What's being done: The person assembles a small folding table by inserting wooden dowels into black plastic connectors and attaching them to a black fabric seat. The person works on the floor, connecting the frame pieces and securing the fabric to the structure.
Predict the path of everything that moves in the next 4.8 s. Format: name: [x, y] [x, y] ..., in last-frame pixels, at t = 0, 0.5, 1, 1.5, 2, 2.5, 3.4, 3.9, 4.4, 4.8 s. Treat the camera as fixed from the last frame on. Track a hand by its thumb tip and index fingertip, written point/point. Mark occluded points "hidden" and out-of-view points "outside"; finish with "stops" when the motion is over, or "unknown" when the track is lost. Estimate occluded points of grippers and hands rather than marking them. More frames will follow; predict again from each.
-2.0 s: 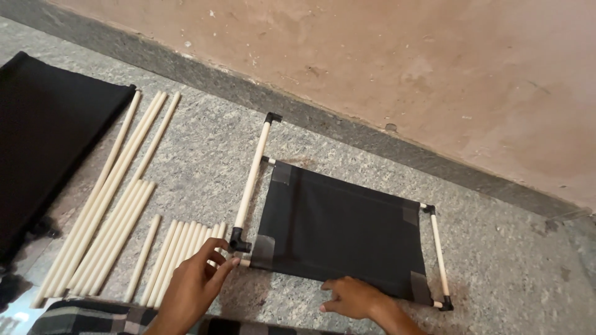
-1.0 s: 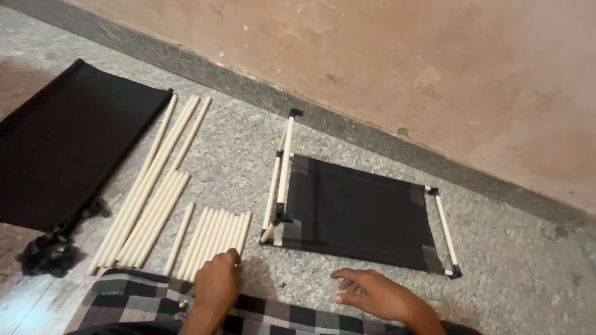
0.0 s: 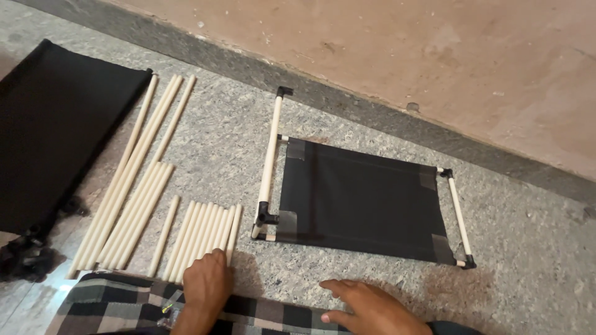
short cream dowel: [233, 237] [226, 237] [192, 187] [177, 197] [184, 221] [190, 224] [184, 226] [186, 226] [216, 223] [194, 208]
left hand: [227, 268]/[217, 266] [235, 257]/[219, 260] [199, 223]/[212, 223] [205, 223]/[219, 215] [210, 229]/[216, 235] [192, 243]/[191, 245] [183, 246]/[185, 248] [188, 246]/[191, 246] [208, 246]/[217, 245] [202, 241]/[210, 233]

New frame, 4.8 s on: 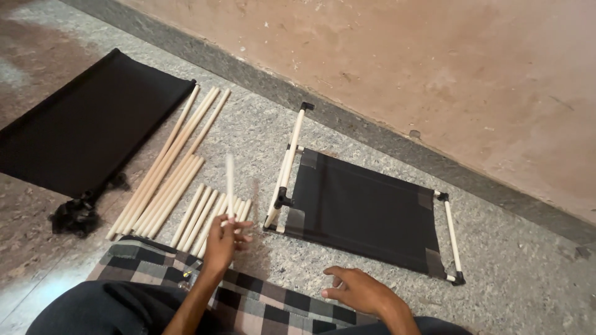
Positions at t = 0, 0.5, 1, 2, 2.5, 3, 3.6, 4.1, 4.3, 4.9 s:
black fabric shelf with dowel frame: [365, 212] [365, 212] [365, 212] [365, 212] [365, 212] [372, 210] [345, 201] [303, 173] [298, 160] [330, 197]
short cream dowel: [230, 189] [326, 237] [320, 236] [217, 193] [326, 267] [381, 231] [390, 221] [446, 223] [451, 228] [436, 244]
left hand: [230, 219]/[236, 215] [296, 269]/[302, 261] [294, 265]/[294, 260] [235, 228]/[237, 228] [295, 273]/[300, 260] [322, 234]/[323, 252] [288, 205]/[289, 200] [227, 137]/[233, 131] [228, 89]/[237, 89] [341, 77]/[335, 93]
right hand: [323, 292]/[327, 274] [324, 261]/[318, 247] [313, 272]/[313, 264] [310, 275]/[310, 263] [311, 276]/[311, 265] [368, 236]/[363, 238] [385, 220]/[374, 230] [429, 222]/[427, 219] [431, 224]/[430, 217] [406, 243]/[394, 237]

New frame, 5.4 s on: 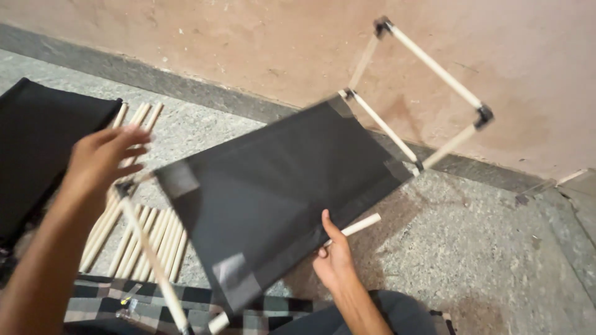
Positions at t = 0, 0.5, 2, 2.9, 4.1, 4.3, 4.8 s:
black fabric shelf with dowel frame: [284, 195] [315, 206] [306, 207] [313, 201] [320, 202] stops
short cream dowel: [349, 231] [336, 250] [247, 213] [236, 231] [232, 238] stops
left hand: [136, 134]/[145, 139] [141, 237]/[146, 239] [204, 266]/[203, 253] [208, 263]/[217, 230] [209, 265]/[220, 234] [209, 265]/[220, 234] [203, 273]/[214, 239]
right hand: [327, 214]/[318, 220] [330, 223]/[325, 224] [237, 217]/[240, 204] [222, 235]/[224, 225] [220, 242]/[221, 234] [219, 244]/[221, 237] [215, 244]/[222, 239]

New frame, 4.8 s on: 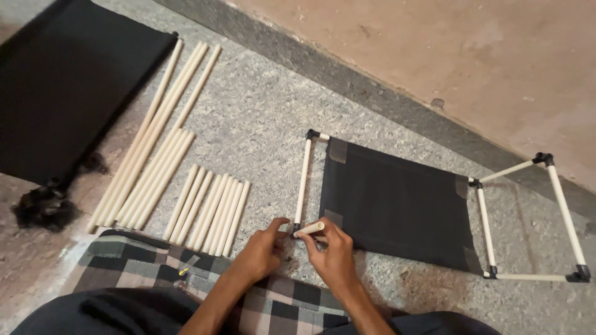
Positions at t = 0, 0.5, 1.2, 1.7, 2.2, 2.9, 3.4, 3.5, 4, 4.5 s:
black fabric shelf with dowel frame: [398, 203] [396, 207] [396, 207] [396, 207] [396, 207] [395, 206] [382, 216] [383, 216] [391, 217] [376, 201]
short cream dowel: [310, 229] [311, 232] [303, 230] [303, 230] [303, 230] [307, 236] [285, 251] [287, 251] hidden hidden
short cream dowel: [237, 220] [237, 220] [242, 210] [266, 163] [354, 233] [357, 231] [357, 231] [357, 232] [340, 199] [311, 117]
left hand: [273, 255]/[286, 221] [195, 229]/[192, 224] [238, 243]/[231, 245] [261, 207]/[264, 214] [310, 251]/[305, 245] [304, 244]/[303, 233] [301, 247]/[280, 245] [307, 250]/[283, 241] [319, 252]/[307, 257] [313, 240]/[303, 249]
right hand: [299, 233]/[307, 229] [302, 240]/[310, 235] [320, 306]/[324, 285] [312, 257]/[324, 223] [340, 237]/[330, 236] [343, 234]/[334, 238] [346, 233]/[337, 232] [346, 233]/[338, 231] [341, 197]/[341, 191] [310, 113]/[313, 110]

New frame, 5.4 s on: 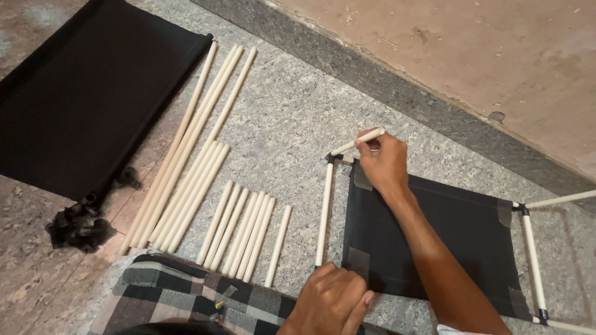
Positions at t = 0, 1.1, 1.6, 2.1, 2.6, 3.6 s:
short cream dowel: [358, 141] [350, 136] [350, 133] [342, 138] [361, 129] [361, 129]
left hand: [366, 292]/[351, 305] [362, 294]/[349, 308] [362, 298]/[349, 305] [368, 297]/[344, 307] [366, 292]/[353, 295] [325, 314]/[322, 264]
right hand: [358, 140]/[358, 135] [347, 133]/[353, 132] [343, 131]/[356, 126] [343, 64]/[354, 60] [393, 91]/[431, 61] [407, 316]/[407, 295]

